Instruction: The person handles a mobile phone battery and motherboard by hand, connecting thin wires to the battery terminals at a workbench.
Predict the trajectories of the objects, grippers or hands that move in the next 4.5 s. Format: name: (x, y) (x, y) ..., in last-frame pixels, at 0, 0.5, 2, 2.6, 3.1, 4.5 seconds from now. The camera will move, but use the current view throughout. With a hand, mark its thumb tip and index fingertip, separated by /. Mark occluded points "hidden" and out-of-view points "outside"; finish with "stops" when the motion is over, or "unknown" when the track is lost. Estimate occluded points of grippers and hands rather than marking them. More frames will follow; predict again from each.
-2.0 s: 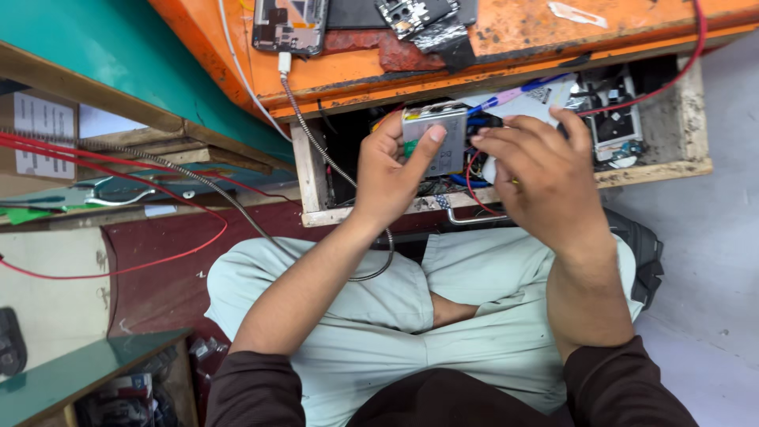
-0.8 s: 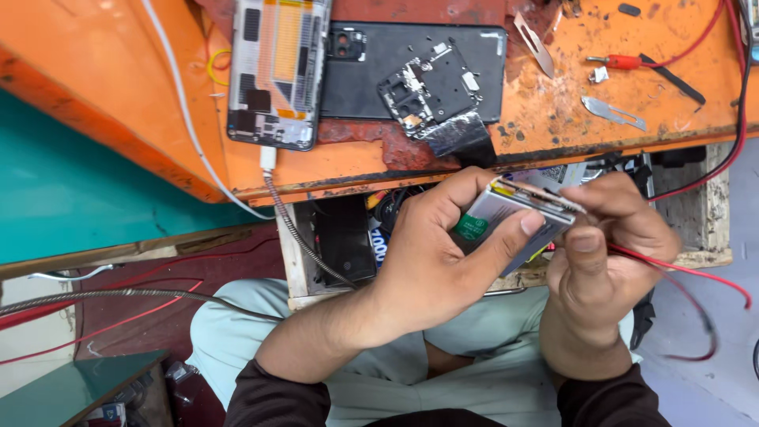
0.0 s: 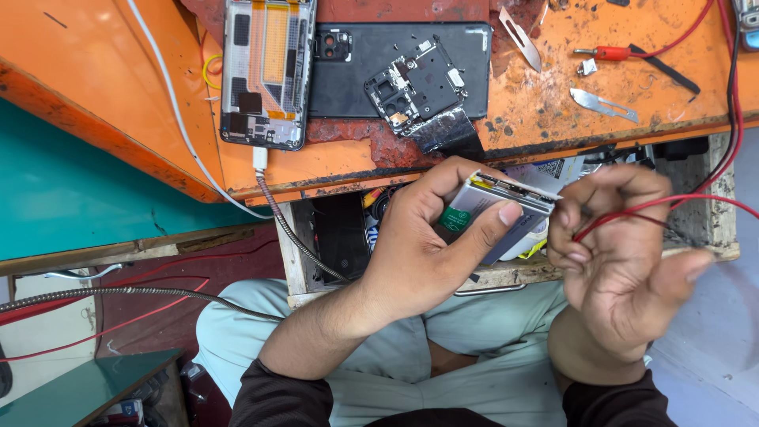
silver phone battery with green sticker: (496, 216) (489, 209) (465, 216) (470, 219) (474, 220) (484, 219)
red and black power lead wires: (706, 186) (677, 186) (681, 200) (669, 184) (681, 200) (701, 190)
left hand: (512, 213)/(504, 199) (487, 198)/(503, 176) (472, 207)/(486, 198) (480, 218)/(497, 201) (482, 214)/(498, 202) (500, 223)/(507, 205)
right hand: (705, 260)/(603, 196) (528, 269)/(511, 270) (577, 231)/(562, 194) (552, 231)/(566, 210) (526, 229)/(549, 207) (516, 215)/(533, 205)

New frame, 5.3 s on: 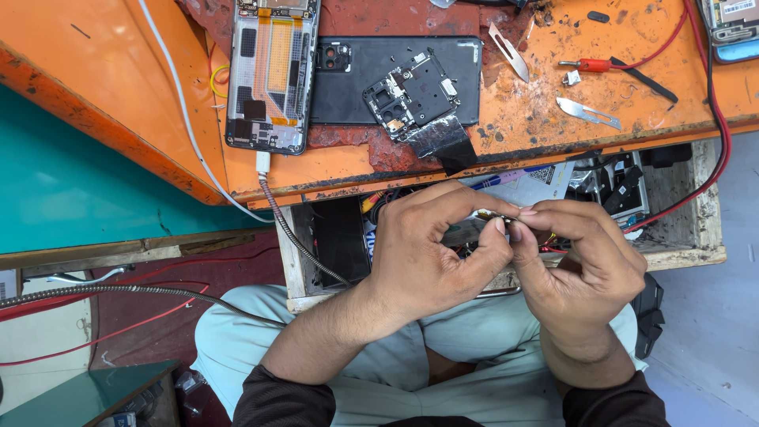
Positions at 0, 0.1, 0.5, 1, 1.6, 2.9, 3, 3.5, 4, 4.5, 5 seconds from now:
red and black power lead wires: (694, 196) (693, 196) (695, 198) (695, 198) (695, 199) (694, 198) (694, 198) (696, 198) (696, 198) (697, 198) (704, 208)

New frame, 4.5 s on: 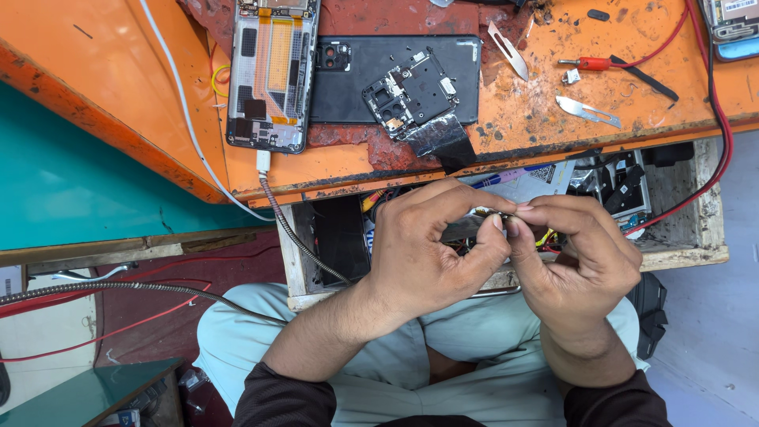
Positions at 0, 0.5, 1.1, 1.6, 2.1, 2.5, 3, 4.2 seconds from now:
silver phone battery with green sticker: (480, 223) (475, 226) (408, 204) (388, 203) (387, 204) (395, 224) (411, 227) (399, 237)
red and black power lead wires: (695, 196) (702, 205) (686, 256) (635, 208) (629, 221) (688, 272) (699, 279) (700, 273)
left hand: (499, 224)/(505, 204) (498, 224)/(499, 204) (419, 198)/(428, 185) (386, 200)/(392, 187) (388, 211)/(393, 199) (397, 228)/(404, 220) (415, 229)/(425, 219) (409, 233)/(419, 221)
right hand: (510, 215)/(529, 208) (510, 212)/(525, 205) (446, 194)/(454, 187) (415, 187)/(421, 179) (420, 190)/(425, 185) (433, 210)/(442, 206) (449, 216)/(456, 209) (433, 230)/(442, 223)

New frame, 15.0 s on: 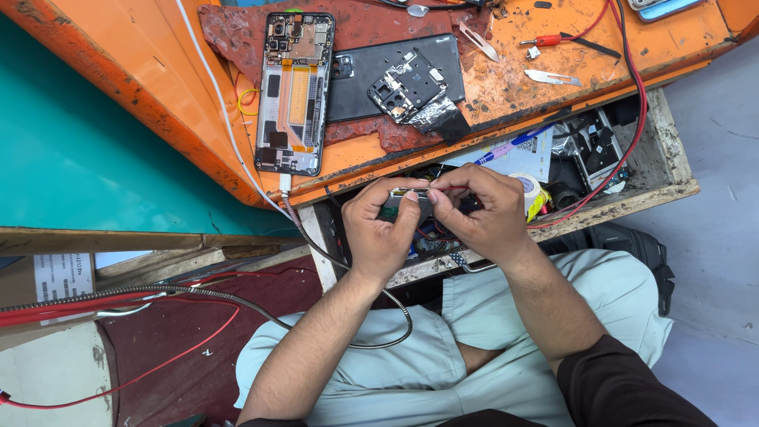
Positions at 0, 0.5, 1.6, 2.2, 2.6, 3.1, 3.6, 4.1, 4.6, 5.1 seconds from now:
silver phone battery with green sticker: (407, 202) (408, 202) (409, 201) (413, 201) (412, 200) (414, 198) (413, 197) (416, 200) (417, 198) (424, 203)
red and black power lead wires: (625, 160) (626, 161) (625, 159) (625, 161) (560, 159) (614, 119) (612, 121) (631, 148) (631, 163) (639, 164)
right hand: (432, 194)/(439, 185) (433, 194)/(438, 187) (438, 184)/(443, 179) (478, 164)/(484, 161) (639, 37)/(626, 53) (626, 14)/(638, 24) (632, 18)/(644, 26) (504, 154)/(500, 151) (440, 195)/(440, 174) (439, 195)/(441, 184)

